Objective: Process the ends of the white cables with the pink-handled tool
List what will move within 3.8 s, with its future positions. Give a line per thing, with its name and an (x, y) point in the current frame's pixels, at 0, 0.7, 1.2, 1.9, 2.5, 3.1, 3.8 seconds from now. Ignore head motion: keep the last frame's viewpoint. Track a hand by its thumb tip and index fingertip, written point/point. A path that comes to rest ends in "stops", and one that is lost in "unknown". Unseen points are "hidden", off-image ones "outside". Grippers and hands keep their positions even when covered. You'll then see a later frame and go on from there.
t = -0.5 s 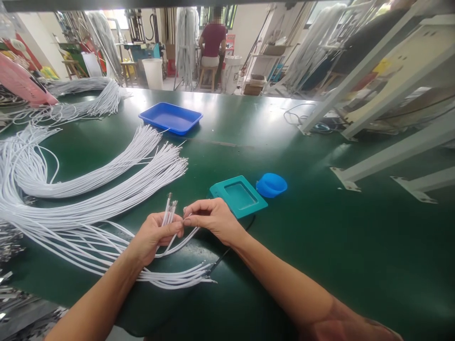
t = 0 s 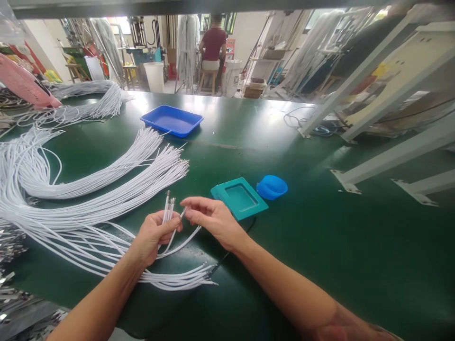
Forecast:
bunch of white cables: (168, 216) (169, 216) (170, 216) (171, 215) (176, 213) stops
left hand: (180, 218)/(179, 224) (181, 218)/(181, 218) (182, 218)/(185, 203) (184, 216)/(184, 208) (188, 217)/(186, 211) (190, 217)/(187, 209) (187, 219)/(188, 217)
right hand: (188, 209)/(184, 204) (188, 219)/(187, 224) (191, 207)/(190, 213) (200, 209)/(196, 206) (200, 207)/(202, 212) (210, 192)/(212, 173) (205, 197)/(196, 194)

